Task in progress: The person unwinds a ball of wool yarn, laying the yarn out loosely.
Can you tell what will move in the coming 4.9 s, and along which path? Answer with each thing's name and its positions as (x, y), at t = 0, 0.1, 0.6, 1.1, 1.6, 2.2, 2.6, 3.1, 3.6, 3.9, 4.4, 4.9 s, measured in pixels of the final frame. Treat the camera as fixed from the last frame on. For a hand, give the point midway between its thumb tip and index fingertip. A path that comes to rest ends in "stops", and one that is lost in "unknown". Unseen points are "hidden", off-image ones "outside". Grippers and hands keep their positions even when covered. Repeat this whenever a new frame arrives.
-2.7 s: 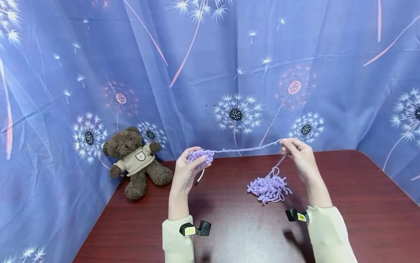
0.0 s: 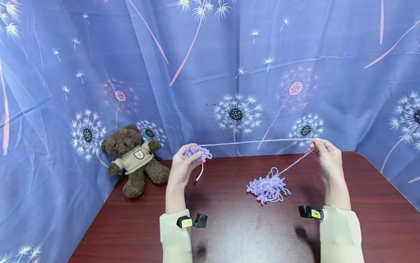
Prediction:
purple wool yarn: (199, 153) (198, 153) (191, 152) (196, 153) (210, 154) (223, 158) (225, 158) (217, 157) (205, 156) (201, 155) (193, 155) (195, 156)
left hand: (201, 149) (200, 149) (191, 147) (196, 147) (210, 149) (224, 152) (228, 158) (220, 155) (208, 152) (204, 151) (196, 150) (198, 152)
right hand: (314, 140) (318, 140) (322, 141) (313, 142) (265, 147) (231, 169) (242, 161) (262, 148) (276, 143) (292, 140) (312, 140) (319, 142)

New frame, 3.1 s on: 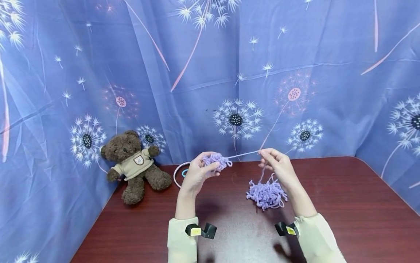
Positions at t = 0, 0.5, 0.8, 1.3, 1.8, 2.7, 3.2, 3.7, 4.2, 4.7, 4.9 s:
purple wool yarn: (217, 161) (205, 161) (202, 160) (194, 159) (195, 161) (196, 160) (214, 162) (218, 163) (210, 161) (205, 161) (203, 161)
left hand: (220, 160) (208, 157) (204, 155) (196, 155) (198, 157) (200, 156) (218, 159) (223, 161) (213, 158) (208, 158) (205, 157)
right hand: (262, 153) (276, 148) (292, 144) (311, 144) (318, 146) (303, 153) (255, 157) (240, 170) (276, 149) (299, 144) (306, 144)

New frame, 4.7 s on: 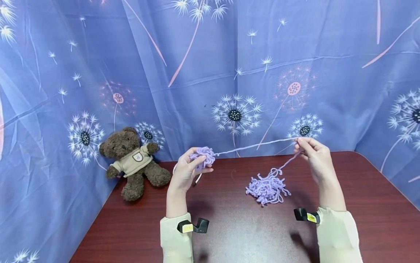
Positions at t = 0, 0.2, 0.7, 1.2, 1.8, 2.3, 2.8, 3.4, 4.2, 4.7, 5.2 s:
purple wool yarn: (204, 158) (202, 157) (197, 157) (197, 158) (175, 158) (187, 157) (196, 157) (223, 163) (217, 167) (216, 159) (220, 160)
left hand: (207, 155) (203, 154) (198, 153) (198, 156) (178, 156) (187, 154) (199, 153) (225, 159) (222, 159) (223, 157) (219, 156)
right hand: (299, 140) (306, 140) (319, 140) (318, 140) (318, 141) (307, 147) (282, 147) (228, 173) (254, 158) (262, 152) (268, 149)

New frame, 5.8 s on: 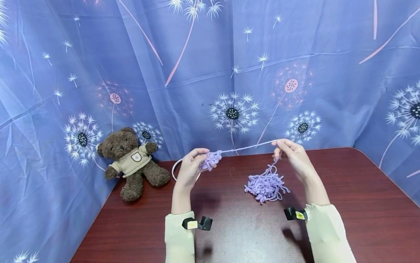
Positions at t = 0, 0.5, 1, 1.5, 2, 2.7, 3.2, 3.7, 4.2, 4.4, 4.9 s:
purple wool yarn: (211, 160) (199, 156) (192, 158) (196, 158) (205, 158) (207, 158) (199, 157) (197, 156) (193, 156) (189, 157) (183, 158)
left hand: (210, 154) (197, 152) (190, 152) (195, 151) (202, 151) (205, 151) (198, 151) (195, 151) (189, 150) (186, 150) (179, 151)
right hand: (276, 143) (299, 138) (305, 142) (301, 145) (267, 149) (232, 166) (264, 146) (294, 140) (312, 143) (312, 144) (315, 145)

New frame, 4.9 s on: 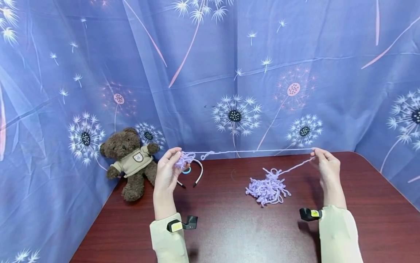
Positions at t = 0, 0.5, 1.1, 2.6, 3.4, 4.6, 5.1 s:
purple wool yarn: (185, 159) (175, 159) (171, 161) (219, 163) (213, 163) (214, 156) (231, 152)
left hand: (182, 151) (172, 152) (168, 153) (218, 154) (213, 154) (188, 152) (175, 152)
right hand: (316, 148) (320, 150) (323, 151) (240, 159) (252, 158) (296, 144) (303, 143)

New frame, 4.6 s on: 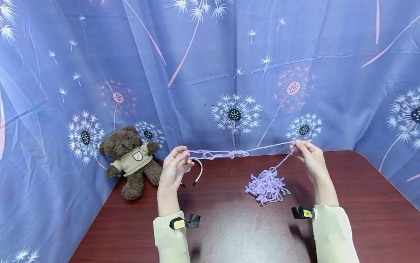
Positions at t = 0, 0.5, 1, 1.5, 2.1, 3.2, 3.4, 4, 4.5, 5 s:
purple wool yarn: (213, 155) (230, 151) (239, 157) (247, 158) (263, 185) (263, 186) (266, 185) (267, 186) (266, 186) (260, 188)
left hand: (188, 151) (175, 151) (164, 152) (164, 152) (167, 150) (159, 152) (157, 152) (153, 154) (173, 150) (219, 152)
right hand: (296, 143) (303, 142) (317, 142) (328, 149) (274, 151) (259, 165) (271, 156) (304, 150) (284, 152) (243, 158)

